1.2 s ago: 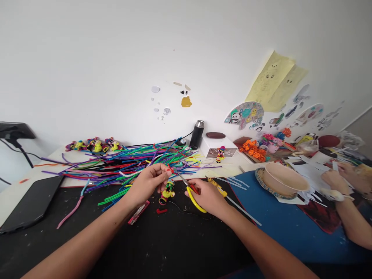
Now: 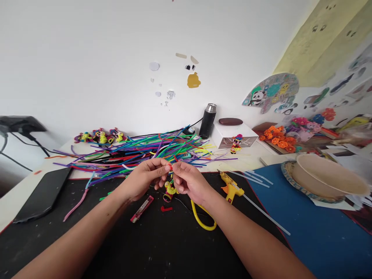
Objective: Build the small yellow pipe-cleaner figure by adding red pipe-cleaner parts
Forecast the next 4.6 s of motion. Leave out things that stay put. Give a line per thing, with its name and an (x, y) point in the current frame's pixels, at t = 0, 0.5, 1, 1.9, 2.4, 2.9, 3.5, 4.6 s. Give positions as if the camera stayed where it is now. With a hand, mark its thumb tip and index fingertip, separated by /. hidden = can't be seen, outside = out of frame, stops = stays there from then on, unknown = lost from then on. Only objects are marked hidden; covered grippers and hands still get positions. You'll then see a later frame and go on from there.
small red pipe-cleaner piece: (170, 165) (174, 171) (179, 169) (178, 170) (180, 169) (179, 170) (178, 176) (177, 178)
left hand: (172, 167)/(170, 171) (177, 171)/(173, 173) (181, 172)/(177, 172) (179, 170)/(173, 175) (180, 172)/(175, 166) (178, 177)/(177, 177) (174, 179)/(176, 181) (174, 180)/(177, 184)
right hand: (173, 164)/(175, 172) (175, 170)/(176, 176) (182, 166)/(183, 172) (181, 166)/(180, 171) (183, 165)/(185, 171) (179, 169)/(181, 174) (178, 171)/(180, 176) (176, 173)/(179, 178)

